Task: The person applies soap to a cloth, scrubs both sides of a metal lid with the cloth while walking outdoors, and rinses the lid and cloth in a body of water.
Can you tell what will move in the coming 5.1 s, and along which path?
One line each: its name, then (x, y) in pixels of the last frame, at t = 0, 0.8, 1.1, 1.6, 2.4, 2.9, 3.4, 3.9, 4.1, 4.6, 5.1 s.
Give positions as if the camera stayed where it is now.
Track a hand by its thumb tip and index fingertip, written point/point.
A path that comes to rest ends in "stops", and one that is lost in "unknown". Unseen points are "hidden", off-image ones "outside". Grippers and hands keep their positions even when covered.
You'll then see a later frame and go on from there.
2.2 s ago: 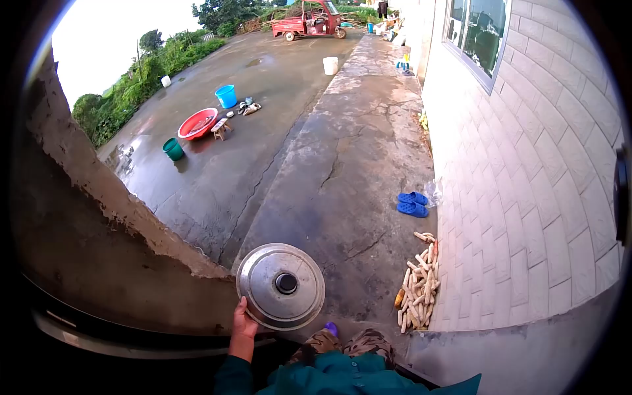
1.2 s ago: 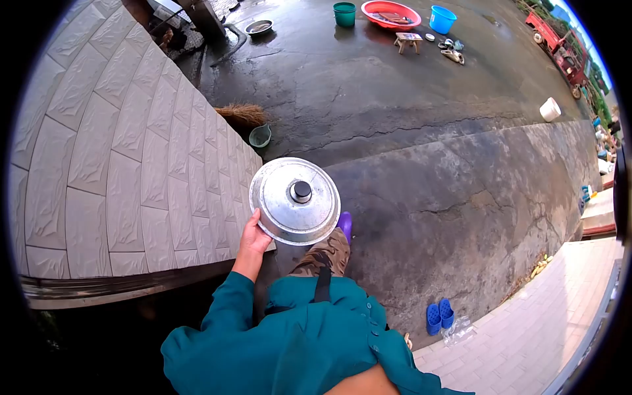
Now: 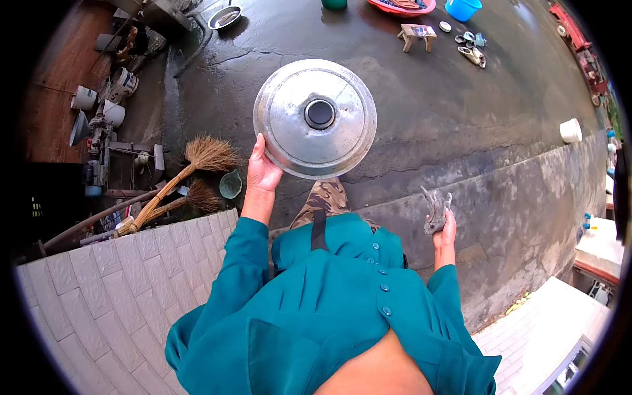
round metal lid with black knob: (316, 118) (389, 6) outside outside (431, 10) (422, 21) (419, 25) (418, 23) (420, 17) outside outside
gray cleaning cloth: (436, 210) (477, 83) (488, 51) (481, 24) (456, 23) (437, 30) (435, 33) (436, 29) (439, 15) outside outside
left hand: (264, 133)/(276, 124) (366, 5)/(369, 6) outside outside outside/(425, 2) (419, 6)/(417, 12) (416, 9)/(413, 16) (416, 12)/(412, 18) (418, 11)/(414, 16) outside outside
right hand: (448, 208)/(444, 202) (489, 83)/(484, 78) (497, 52)/(493, 49) (486, 23)/(485, 23) (453, 20)/(453, 22) (434, 27)/(434, 26) (430, 29)/(430, 28) (434, 26)/(433, 27) (437, 13)/(437, 14) outside outside

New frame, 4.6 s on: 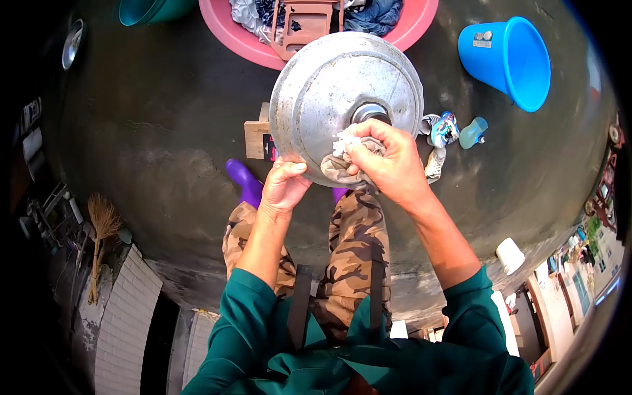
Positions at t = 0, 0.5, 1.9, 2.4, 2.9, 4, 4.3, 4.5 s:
round metal lid with black knob: (348, 109) (281, 134) hidden hidden hidden hidden hidden hidden
gray cleaning cloth: (348, 164) (291, 187) hidden hidden hidden hidden hidden hidden
left hand: (305, 168)/(313, 141) (280, 188)/(280, 169) unknown
right hand: (352, 150)/(348, 145) (293, 160)/(300, 154) unknown

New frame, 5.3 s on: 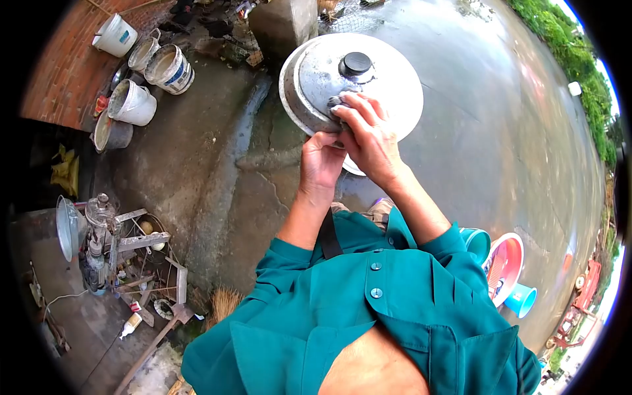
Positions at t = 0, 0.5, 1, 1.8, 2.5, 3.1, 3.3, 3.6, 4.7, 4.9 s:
round metal lid with black knob: (352, 89) (335, 88) (327, 89) (338, 104) (351, 88) (298, 102) (305, 102) (307, 106) (501, 144) (521, 146)
gray cleaning cloth: (341, 109) (372, 74) (320, 84) (307, 39) (304, 64) (292, 89) (312, 103) (333, 114) (517, 108) (534, 159)
left hand: (330, 135)/(333, 112) (321, 143)/(323, 115) (323, 136)/(318, 108) (342, 146)/(343, 123) (348, 127)/(345, 101) (290, 130)/(284, 104) (275, 134)/(274, 110) (267, 147)/(269, 122) (484, 153)/(483, 130) (512, 144)/(510, 129)
right hand: (348, 129)/(342, 110) (373, 80)/(372, 57) (323, 110)/(320, 82) (310, 43)/(310, 40) (311, 83)/(305, 59) (299, 114)/(295, 89) (324, 127)/(319, 100) (348, 130)/(339, 108) (519, 125)/(516, 112) (529, 173)/(534, 161)

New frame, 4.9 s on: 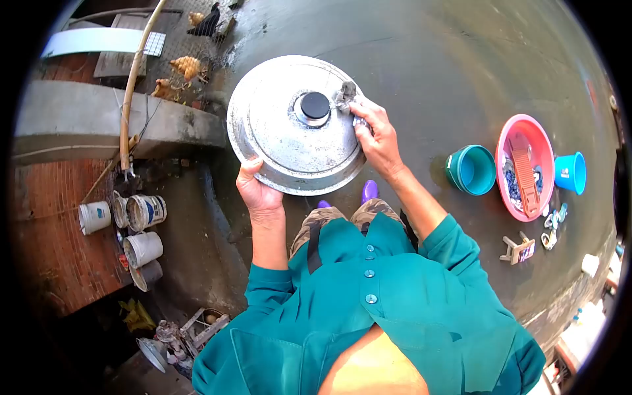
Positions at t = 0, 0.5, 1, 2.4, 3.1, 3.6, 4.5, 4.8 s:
round metal lid with black knob: (298, 124) (427, 51) (431, 7) (518, 4) outside outside hidden hidden
gray cleaning cloth: (349, 103) (488, 46) outside (537, 10) (551, 6) (548, 5) hidden hidden
left hand: (256, 162)/(259, 135) (369, 76)/(376, 47) (385, 11)/outside outside outside outside unknown
right hand: (358, 127)/(349, 106) (488, 66)/(490, 49) outside (542, 10)/(540, 8) unknown

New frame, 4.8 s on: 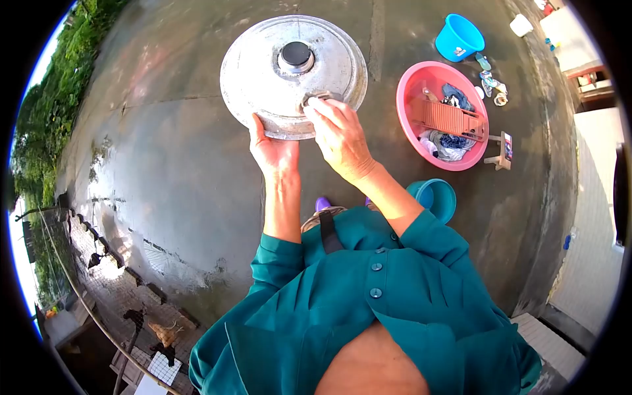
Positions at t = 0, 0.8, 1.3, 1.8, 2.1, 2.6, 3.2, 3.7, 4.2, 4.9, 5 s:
round metal lid with black knob: (293, 76) (302, 117) (288, 125) (293, 141) (305, 133) (384, 153) (491, 133) (492, 134) (474, 97) (461, 34) (460, 32)
gray cleaning cloth: (315, 102) (325, 68) (310, 72) (285, 108) (297, 94) (379, 103) (489, 96) (498, 96) (486, 84) (430, 88) (432, 88)
left hand: (250, 115)/(264, 98) (259, 133)/(269, 122) (270, 141)/(273, 131) (279, 135)/(285, 124) (289, 132)/(296, 120) (369, 138)/(374, 129) (487, 133)/(484, 129) (489, 134)/(486, 133) (465, 98)/(466, 97) (456, 47)/(458, 43) (454, 56)/(461, 51)
right hand: (323, 124)/(316, 108) (321, 66)/(313, 60) (293, 54)/(284, 52) (295, 115)/(279, 80) (310, 118)/(297, 89) (389, 102)/(383, 86) (490, 86)/(482, 86) (500, 82)/(491, 83) (491, 65)/(479, 66) (446, 72)/(436, 60) (445, 64)/(433, 50)

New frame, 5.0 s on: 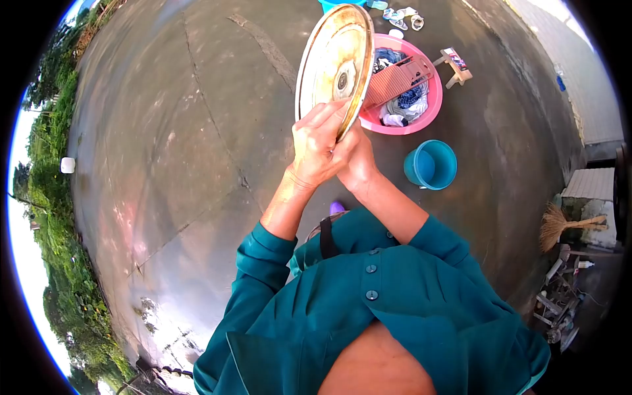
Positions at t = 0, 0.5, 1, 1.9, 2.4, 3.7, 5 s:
round metal lid with black knob: (336, 74) (329, 85) (280, 87) (198, 133) (163, 136) (87, 201) (84, 219)
gray cleaning cloth: (355, 145) (363, 148) (353, 115) (180, 128) (142, 121) (89, 210) (91, 212)
left hand: (349, 123)/(351, 109) (284, 150)/(300, 128) (260, 170)/(260, 137) (215, 167)/(211, 158) (180, 154)/(178, 154) (93, 201)/(95, 203) (90, 211)/(92, 214)
right hand: (348, 116)/(329, 110) (385, 90)/(348, 83) (348, 101)/(340, 91) (198, 143)/(183, 132) (153, 126)/(142, 121) (92, 205)/(88, 209) (91, 207)/(91, 212)

